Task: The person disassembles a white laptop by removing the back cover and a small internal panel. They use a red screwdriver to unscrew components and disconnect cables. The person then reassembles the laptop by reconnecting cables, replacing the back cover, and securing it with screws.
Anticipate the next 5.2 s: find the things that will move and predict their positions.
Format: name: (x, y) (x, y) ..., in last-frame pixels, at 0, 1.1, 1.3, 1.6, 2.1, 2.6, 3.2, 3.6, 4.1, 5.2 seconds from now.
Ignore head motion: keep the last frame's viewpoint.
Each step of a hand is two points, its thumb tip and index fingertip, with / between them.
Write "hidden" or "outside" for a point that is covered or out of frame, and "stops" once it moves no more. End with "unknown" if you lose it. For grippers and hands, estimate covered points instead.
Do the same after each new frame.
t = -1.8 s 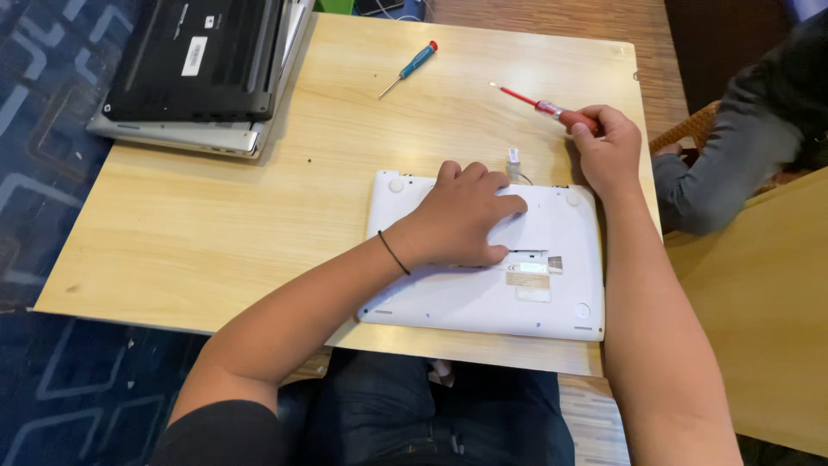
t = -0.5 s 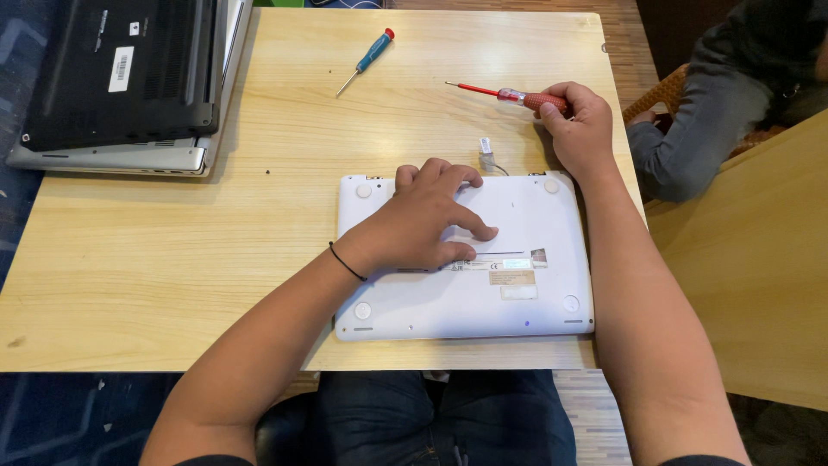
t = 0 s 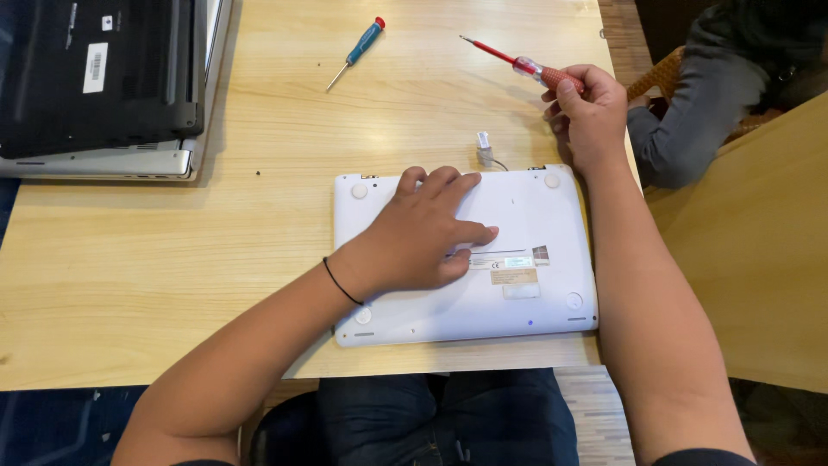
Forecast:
red screwdriver: (528, 67) (503, 105) (501, 108) (500, 110) (486, 137) (486, 137) (483, 156) (494, 131) (496, 117) (520, 92)
left hand: (462, 254)/(484, 244) (496, 285)/(521, 247) (465, 267)/(483, 236) (406, 286)/(418, 247) (407, 275)/(416, 227) (421, 264)/(419, 205) (408, 236)/(419, 204) (402, 220)/(419, 194) (438, 216)/(451, 197) (422, 148)/(427, 155)
right hand: (558, 83)/(554, 84) (533, 111)/(532, 102) (534, 109)/(531, 102) (527, 116)/(525, 102) (511, 190)/(504, 169) (498, 229)/(497, 193) (511, 158)/(508, 149) (503, 133)/(510, 129) (502, 129)/(512, 119) (529, 109)/(533, 92)

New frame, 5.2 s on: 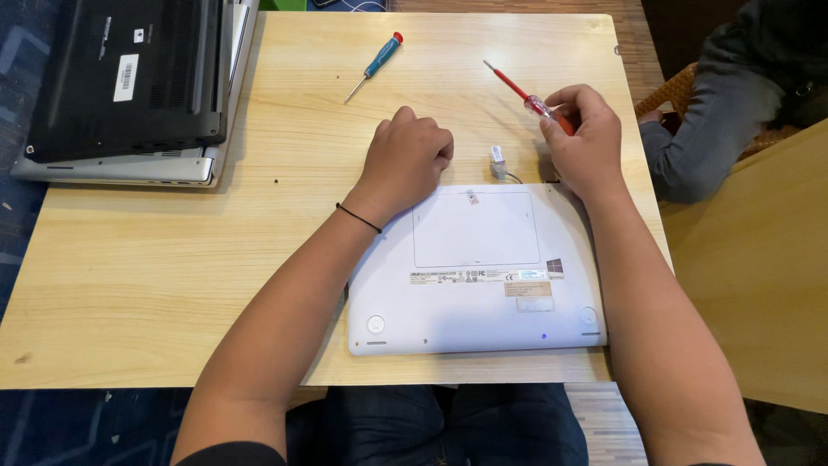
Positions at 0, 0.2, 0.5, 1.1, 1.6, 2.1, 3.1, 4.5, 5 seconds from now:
red screwdriver: (537, 106) (550, 83) (558, 74) (519, 109) (511, 112) (509, 115) (561, 100) (568, 102) (568, 100)
left hand: (436, 159)/(441, 166) (438, 140)/(439, 146) (430, 94)/(428, 102) (418, 85)/(423, 102) (426, 89)/(429, 104) (430, 96)/(428, 117) (469, 134)/(463, 147) (452, 201)/(456, 209) (459, 188)/(465, 191)
right hand: (544, 122)/(549, 106) (556, 106)/(575, 92) (567, 96)/(591, 84) (564, 102)/(572, 102) (558, 105)/(565, 105) (552, 109)/(562, 107) (598, 93)/(608, 97) stops

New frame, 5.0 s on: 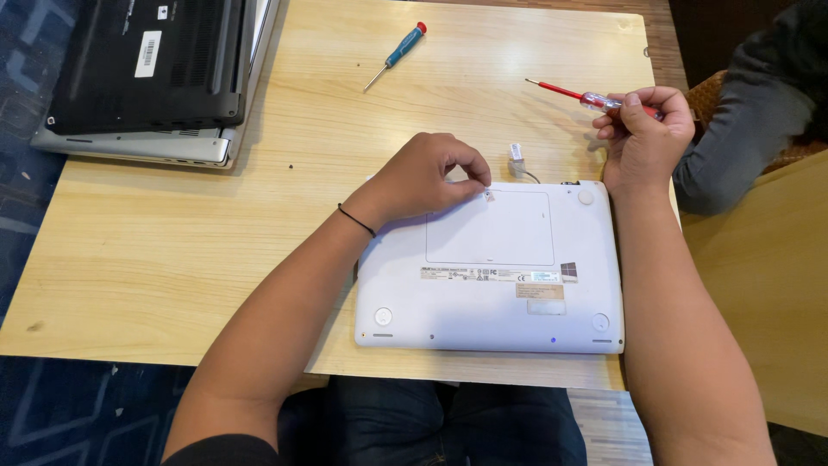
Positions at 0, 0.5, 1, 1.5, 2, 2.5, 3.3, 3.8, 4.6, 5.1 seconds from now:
red screwdriver: (595, 101) (595, 101) (595, 100) (598, 99) (571, 140) (538, 152) (517, 159) (513, 160) (509, 163) (509, 171)
left hand: (477, 185)/(483, 188) (483, 184)/(489, 191) (487, 191)/(487, 196) (480, 194)/(486, 202) (464, 212)/(479, 201) (466, 209)/(482, 203) (522, 191)/(510, 152) (525, 188)/(521, 162) (507, 166)/(524, 165) (507, 166)/(518, 169)
right hand: (624, 98)/(636, 100) (624, 97)/(635, 100) (624, 98)/(637, 101) (623, 95)/(641, 93) (608, 122)/(642, 66) (560, 142)/(589, 86) (521, 128)/(574, 143) (514, 152)/(528, 148) (528, 132)/(492, 139) (526, 146)/(498, 162)

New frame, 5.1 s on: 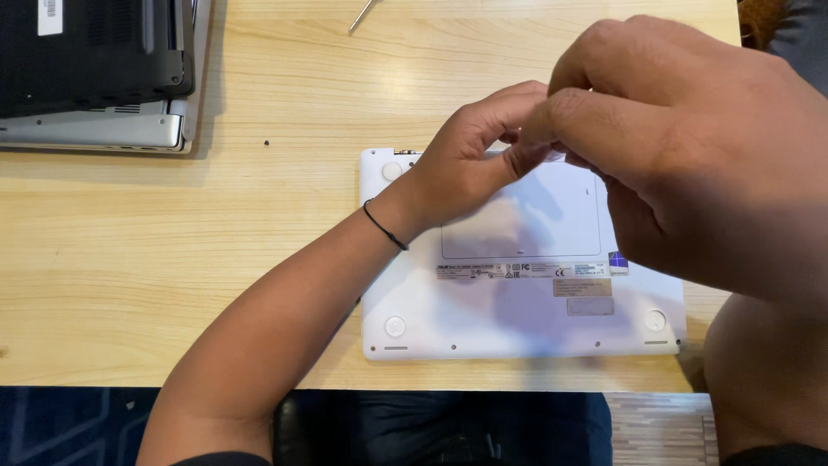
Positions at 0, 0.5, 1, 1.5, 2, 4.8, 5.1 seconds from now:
red screwdriver: (554, 153) (558, 163) (557, 147) (544, 150) (551, 147) (613, 88) (605, 111)
left hand: (551, 147)/(563, 143) (561, 156)/(568, 161) (554, 148)/(558, 147) (550, 148)/(545, 157) (550, 153)/(561, 145) (218, 153)/(241, 150) (223, 155)/(247, 151)
right hand: (581, 115)/(539, 141) (588, 134)/(575, 148) (603, 125)/(591, 132) (569, 125)/(569, 128) (502, 152)/(590, 126) (706, 69)/(690, 67) (687, 73)/(665, 68)

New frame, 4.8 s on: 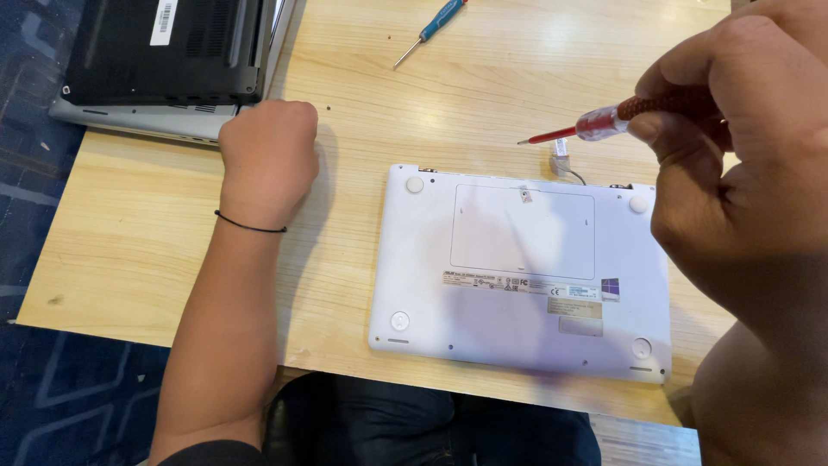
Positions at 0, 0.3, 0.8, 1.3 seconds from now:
red screwdriver: (600, 123) (593, 139) (550, 190) (518, 223)
left hand: (272, 153)/(291, 153) (274, 155)/(295, 155) (278, 155)/(298, 154) (279, 150)/(309, 151)
right hand: (672, 115)/(657, 111) (655, 115)/(638, 110) (574, 161)/(582, 158) (520, 209)/(562, 197)

